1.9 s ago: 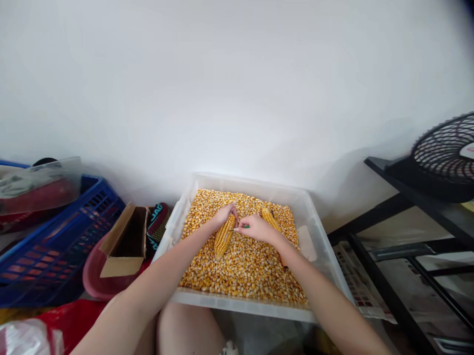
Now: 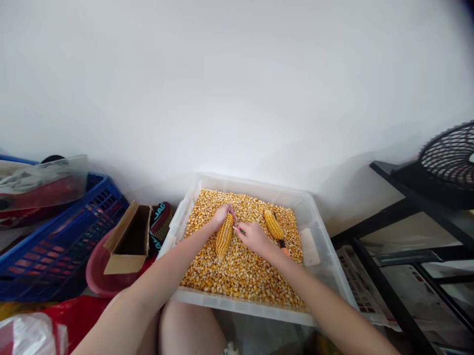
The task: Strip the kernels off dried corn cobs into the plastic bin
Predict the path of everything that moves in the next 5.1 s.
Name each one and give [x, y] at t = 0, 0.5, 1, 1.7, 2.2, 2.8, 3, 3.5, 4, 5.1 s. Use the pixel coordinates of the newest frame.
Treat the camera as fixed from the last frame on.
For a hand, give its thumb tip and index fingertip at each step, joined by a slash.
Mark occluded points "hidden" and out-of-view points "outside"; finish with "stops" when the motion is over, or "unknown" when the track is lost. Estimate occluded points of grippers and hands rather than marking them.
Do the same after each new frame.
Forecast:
small green-handled shelling tool: [241, 231] [244, 228] [247, 225] [248, 227] [247, 225] [243, 228] [243, 226] [249, 223] [248, 223] hidden
left hand: [230, 203]/[235, 217] [231, 203]/[235, 218] [239, 203]/[241, 219] [236, 200]/[238, 217] [235, 201]/[237, 217] [233, 203]/[236, 217] [234, 201]/[237, 216] [244, 201]/[241, 217] [243, 197]/[240, 215] [254, 207]/[250, 226]

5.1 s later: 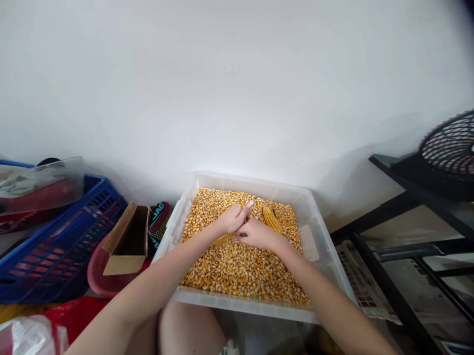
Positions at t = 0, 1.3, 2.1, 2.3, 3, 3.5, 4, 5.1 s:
dried yellow corn cob: [228, 234] [223, 224] [219, 220] [219, 221] [217, 219] [217, 220] hidden [224, 225]
small green-handled shelling tool: hidden hidden [242, 226] [232, 232] [230, 234] hidden hidden [238, 233]
left hand: [251, 205]/[248, 224] [236, 190]/[239, 208] [230, 187]/[231, 205] [225, 187]/[228, 201] [214, 188]/[220, 196] [215, 188]/[222, 196] unknown

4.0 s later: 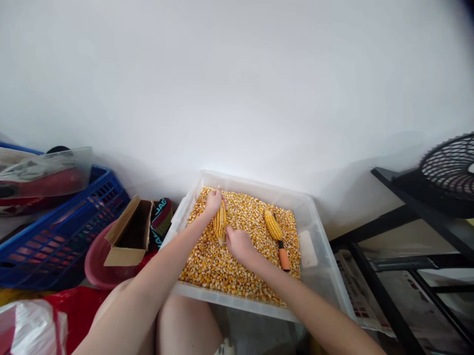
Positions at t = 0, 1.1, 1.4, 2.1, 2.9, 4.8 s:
dried yellow corn cob: hidden [227, 225] [223, 223] [225, 223] [227, 225] [229, 205]
right hand: [228, 235]/[228, 236] [235, 235]/[238, 241] [235, 231]/[236, 236] [232, 233]/[234, 238] [236, 234]/[237, 239] [240, 201]/[234, 203]

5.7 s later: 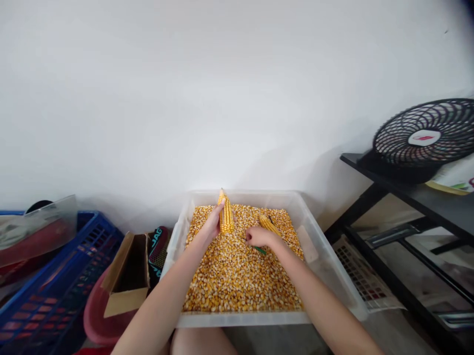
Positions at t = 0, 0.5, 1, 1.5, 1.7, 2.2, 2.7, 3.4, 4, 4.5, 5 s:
dried yellow corn cob: [225, 212] [224, 213] [223, 231] [223, 232] [223, 232] [223, 233] [223, 234] [225, 238] [225, 241] [224, 240] [228, 245]
small green-handled shelling tool: [259, 249] [257, 247] [241, 221] [239, 227] [239, 227] [240, 227] [239, 227] [242, 228] [244, 229] [241, 230] [245, 231]
left hand: [225, 203]/[231, 204] [224, 201]/[229, 204] [228, 208]/[230, 215] [228, 205]/[231, 217] [229, 206]/[232, 218] [229, 206]/[231, 219] [230, 207]/[233, 220] [235, 211]/[235, 224] [243, 219]/[237, 232] [235, 211]/[236, 226] [242, 218]/[237, 235]
right hand: [247, 245]/[248, 242] [245, 235]/[246, 236] [237, 221]/[238, 224] [235, 227]/[234, 229] [235, 226]/[236, 230] [235, 226]/[235, 229] [236, 227]/[236, 231] [235, 230]/[236, 234] [239, 234]/[237, 238] [236, 232]/[237, 237] [242, 237]/[243, 241]

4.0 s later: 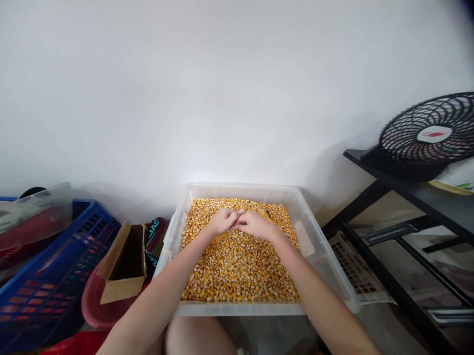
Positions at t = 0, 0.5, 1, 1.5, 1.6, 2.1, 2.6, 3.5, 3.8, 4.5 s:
small green-handled shelling tool: [241, 223] [239, 224] [243, 225] [238, 213] [237, 213] [239, 215] [238, 215] [250, 213] [250, 212] [248, 204]
left hand: [240, 212]/[234, 225] [232, 204]/[233, 219] [240, 211]/[234, 228] [225, 200]/[226, 216] [225, 201]/[226, 217] [230, 205]/[229, 221] [230, 206]/[231, 220] [242, 217]/[236, 217] [242, 217]/[236, 217] [223, 201]/[226, 208]
right hand: [236, 227]/[234, 231] [233, 225]/[234, 230] [238, 231]/[240, 235] [240, 203]/[236, 211] [240, 204]/[236, 212] [243, 204]/[237, 213] [241, 204]/[239, 213] [248, 209]/[243, 218] [247, 209]/[243, 218] [249, 199]/[244, 206]

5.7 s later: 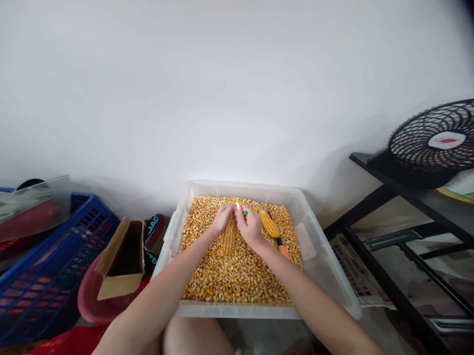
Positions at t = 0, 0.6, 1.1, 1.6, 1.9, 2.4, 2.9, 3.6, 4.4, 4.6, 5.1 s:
small green-handled shelling tool: [244, 213] [247, 212] [242, 216] [245, 223] [246, 227] [251, 228] [250, 229] [256, 232] [249, 231] [256, 232] [260, 228]
left hand: [235, 206]/[233, 216] [236, 207]/[237, 218] [232, 202]/[231, 214] [235, 204]/[233, 219] [243, 215]/[239, 227] [235, 205]/[237, 220] [239, 209]/[240, 223] [241, 211]/[241, 225] [239, 210]/[239, 223] [247, 220]/[244, 233] [242, 214]/[242, 227]
right hand: [238, 210]/[241, 221] [238, 207]/[238, 212] [236, 213]/[235, 215] [236, 226]/[238, 228] [242, 228]/[244, 231] [245, 229]/[250, 236] [245, 228]/[249, 234] [249, 233]/[255, 239] [245, 229]/[248, 234] [249, 233]/[253, 238] [252, 228]/[260, 237]

